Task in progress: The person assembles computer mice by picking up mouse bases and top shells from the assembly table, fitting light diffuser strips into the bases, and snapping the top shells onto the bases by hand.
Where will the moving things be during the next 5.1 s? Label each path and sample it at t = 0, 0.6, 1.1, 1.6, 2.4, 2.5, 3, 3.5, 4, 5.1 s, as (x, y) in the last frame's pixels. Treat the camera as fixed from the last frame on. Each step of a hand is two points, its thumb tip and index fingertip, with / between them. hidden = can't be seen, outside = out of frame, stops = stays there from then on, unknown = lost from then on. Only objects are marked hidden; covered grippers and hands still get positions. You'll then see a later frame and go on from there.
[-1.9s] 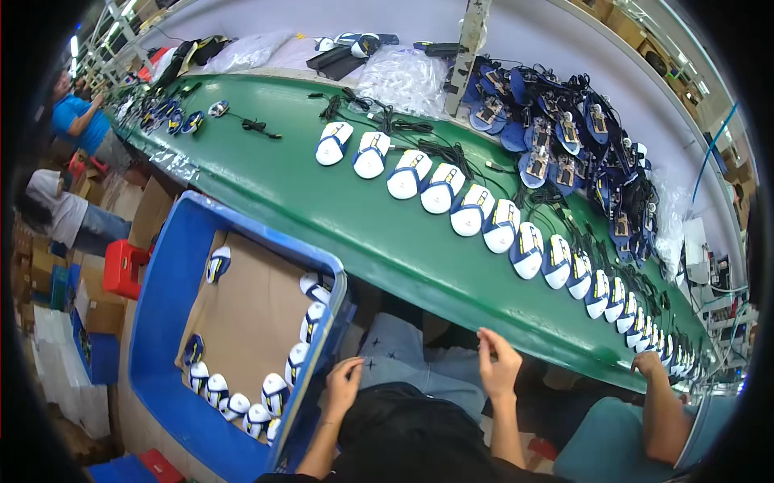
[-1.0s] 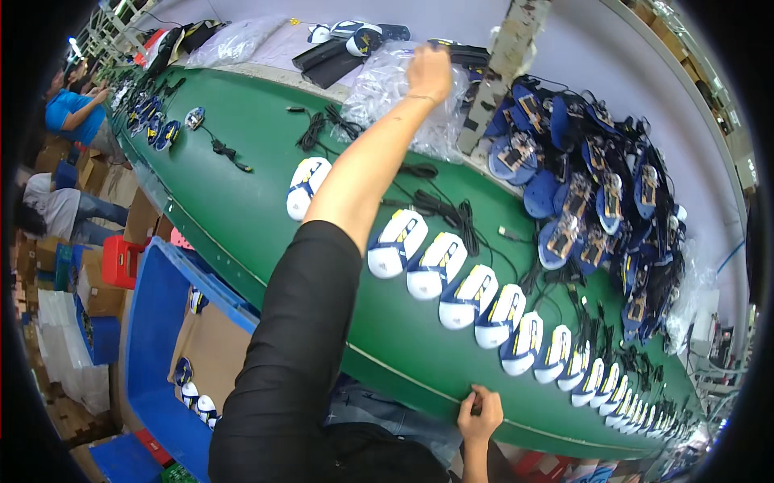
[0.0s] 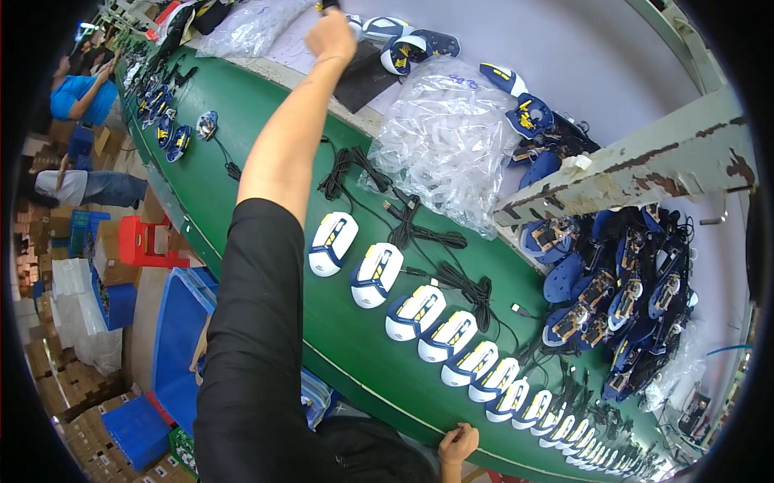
small black case: (330, 5) (306, 37) stops
clear plastic bag: (254, 27) (254, 27) (254, 27) (254, 27) (254, 27) (254, 27) (254, 27) (254, 27) (242, 36) (271, 48)
left hand: (344, 25)/(339, 22) (319, 60)/(306, 49) (271, 217)/(264, 205) (277, 256)/(266, 240) (276, 255)/(265, 239) (275, 253)/(265, 237) (249, 172)/(245, 174) (265, 57)/(265, 63) (262, 55)/(264, 60) (257, 61)/(251, 75)
right hand: (459, 429)/(460, 424) (461, 429)/(463, 425) (463, 425)/(466, 419) (462, 421)/(465, 415) (458, 421)/(460, 418) (458, 420)/(460, 417) (456, 427)/(459, 424) (458, 432)/(462, 437) (464, 438)/(467, 439) (464, 433)/(468, 438)

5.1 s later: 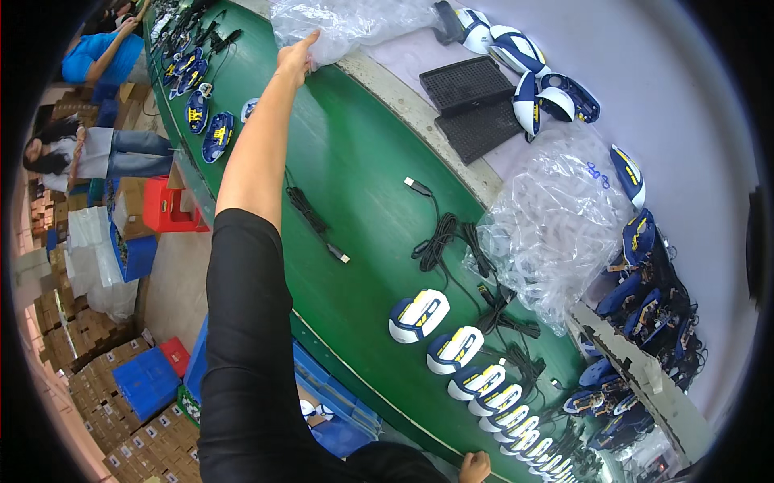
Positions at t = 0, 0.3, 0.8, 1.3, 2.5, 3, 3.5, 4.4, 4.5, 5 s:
left hand: (320, 34)/(309, 48) (355, 26)/(344, 33) (382, 17)/(369, 27) (355, 13)/(343, 25) (418, 426)/(423, 419) (426, 423)/(433, 408) (421, 419)/(429, 408) (337, 429)/(336, 420) (338, 428)/(340, 420) (336, 420)/(337, 413)
right hand: (475, 452)/(476, 455) (473, 451)/(474, 456) (474, 450)/(475, 455) (472, 452)/(473, 459) (473, 448)/(473, 452) (476, 447)/(477, 448) (481, 446)/(481, 449) (432, 435)/(432, 432) (432, 428)/(432, 426) (431, 425)/(430, 423)

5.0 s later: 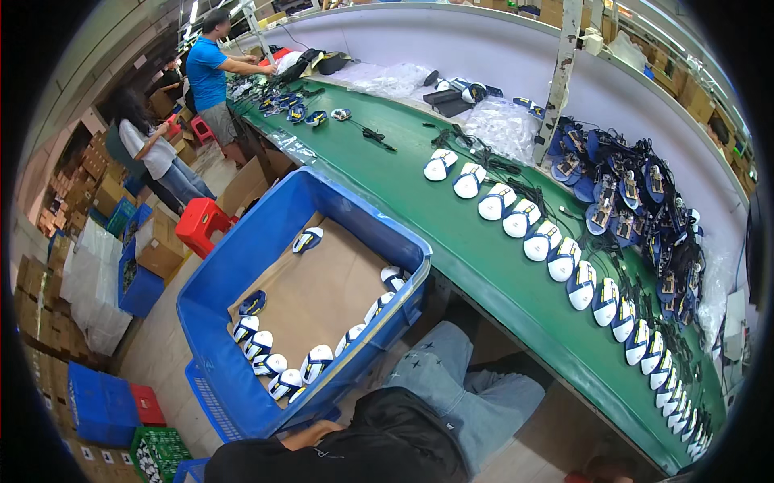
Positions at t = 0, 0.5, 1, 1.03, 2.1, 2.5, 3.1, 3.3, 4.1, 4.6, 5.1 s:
left hand: (350, 435)/(350, 434) (353, 438)/(351, 435) (411, 391)/(418, 373) (426, 393)/(435, 373) (581, 412)/(568, 417) (536, 402)/(513, 402) (446, 357)/(420, 392) (459, 323)/(408, 386) (386, 332)/(376, 366) (391, 413)/(382, 410) (264, 443)/(277, 467)
right hand: (473, 464)/(471, 464) (479, 461)/(476, 463) (534, 430)/(534, 432) (543, 423)/(542, 423) unknown

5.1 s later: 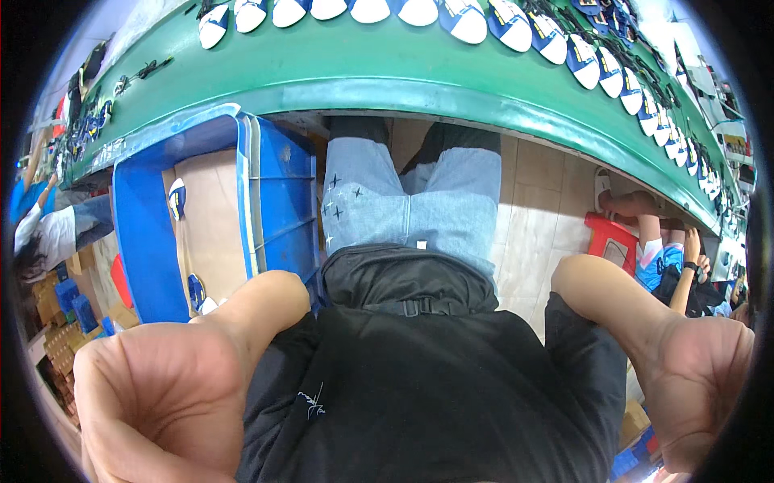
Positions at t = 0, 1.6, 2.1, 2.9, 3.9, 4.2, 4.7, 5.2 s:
right hand: (708, 403)/(714, 392) (467, 190)/(466, 188) (488, 197)/(484, 195) (489, 182)/(484, 183) (468, 187)/(464, 184) (472, 181)/(469, 179) (468, 182)/(467, 178) (599, 195)/(591, 171)

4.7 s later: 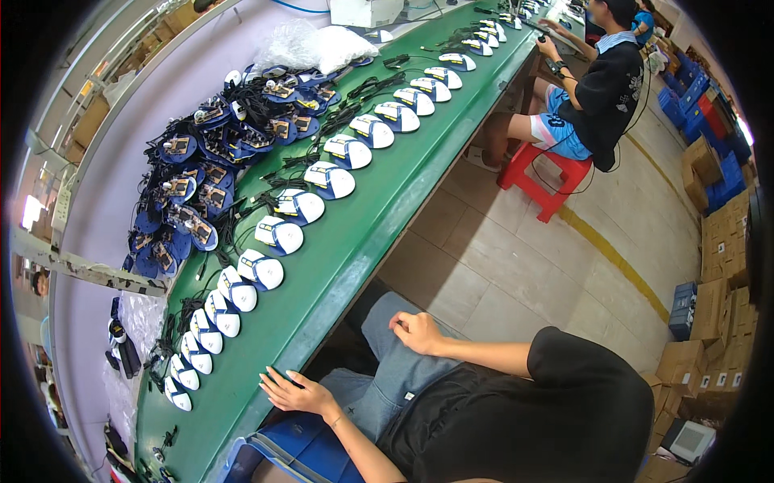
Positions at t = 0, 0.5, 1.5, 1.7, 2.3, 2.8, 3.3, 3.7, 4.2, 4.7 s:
left hand: (288, 372)/(268, 368) (286, 377)/(265, 373) (285, 383)/(266, 377) (288, 372)/(270, 366) (286, 378)/(268, 372) (287, 376)/(269, 370) (294, 372)/(273, 365) (298, 374)/(277, 368) (307, 370)/(285, 363) (316, 363)/(295, 355)
right hand: (396, 327)/(394, 324) (382, 333)/(360, 334) (448, 437)/(427, 474) (462, 467)/outside (422, 477)/outside (409, 473)/outside (383, 382)/(376, 373) (410, 363)/(411, 366) (287, 270)/(288, 269) (187, 196)/(190, 150)

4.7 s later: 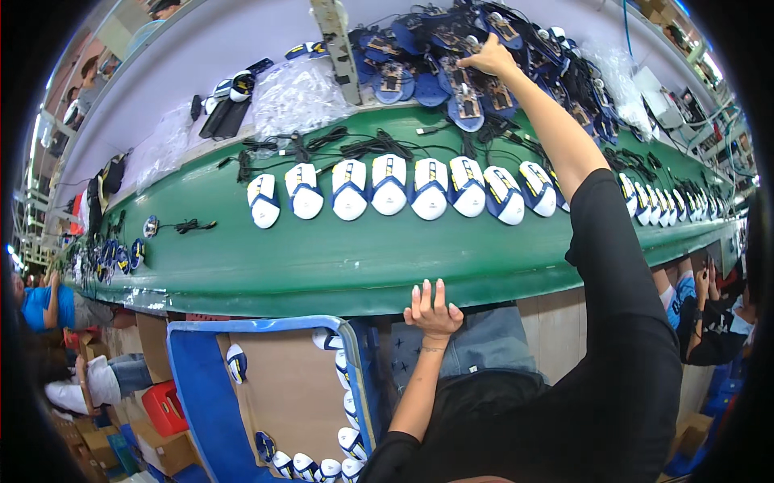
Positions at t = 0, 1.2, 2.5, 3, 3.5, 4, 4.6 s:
blue mouse base with circuit board: (467, 106) (467, 106) (463, 107) (458, 39) (469, 19) outside (499, 7)
blue mouse base with circuit board: (466, 45) (473, 17) (526, 67) stops
left hand: (452, 303)/(439, 280) (449, 304)/(435, 280) (442, 304)/(427, 280) (437, 301)/(422, 280) (436, 301)/(422, 279) (441, 298)/(428, 277) (466, 109)/(446, 98)
right hand: (459, 63)/(492, 38) (465, 16)/(487, 20) (462, 110)/(475, 114) (458, 37)/(448, 34) outside outside outside

